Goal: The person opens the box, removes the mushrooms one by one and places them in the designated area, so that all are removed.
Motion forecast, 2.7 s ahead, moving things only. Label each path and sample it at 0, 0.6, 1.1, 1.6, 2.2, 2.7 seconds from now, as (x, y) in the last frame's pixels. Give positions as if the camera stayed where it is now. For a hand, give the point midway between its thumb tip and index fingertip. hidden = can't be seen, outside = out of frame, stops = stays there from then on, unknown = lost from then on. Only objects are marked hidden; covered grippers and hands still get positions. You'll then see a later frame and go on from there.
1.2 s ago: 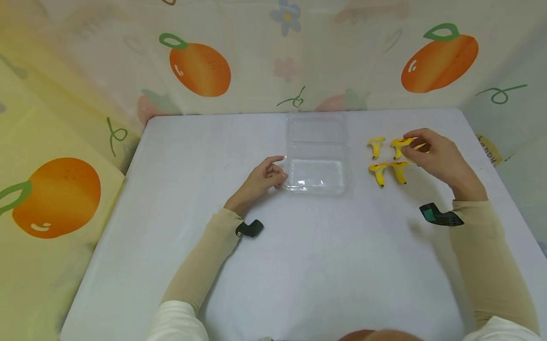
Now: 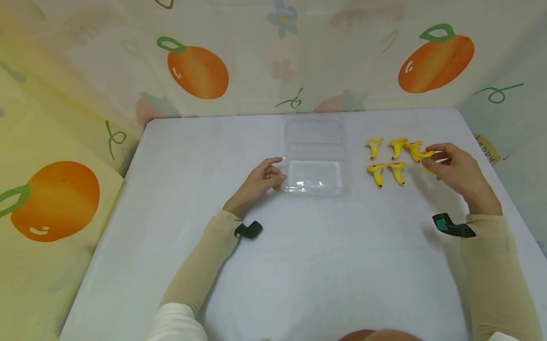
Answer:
yellow chanterelle mushroom: (426, 159) (423, 168) (422, 171) (419, 173) stops
right hand: (416, 155) (414, 162) (415, 165) (414, 167) (413, 167) (418, 166)

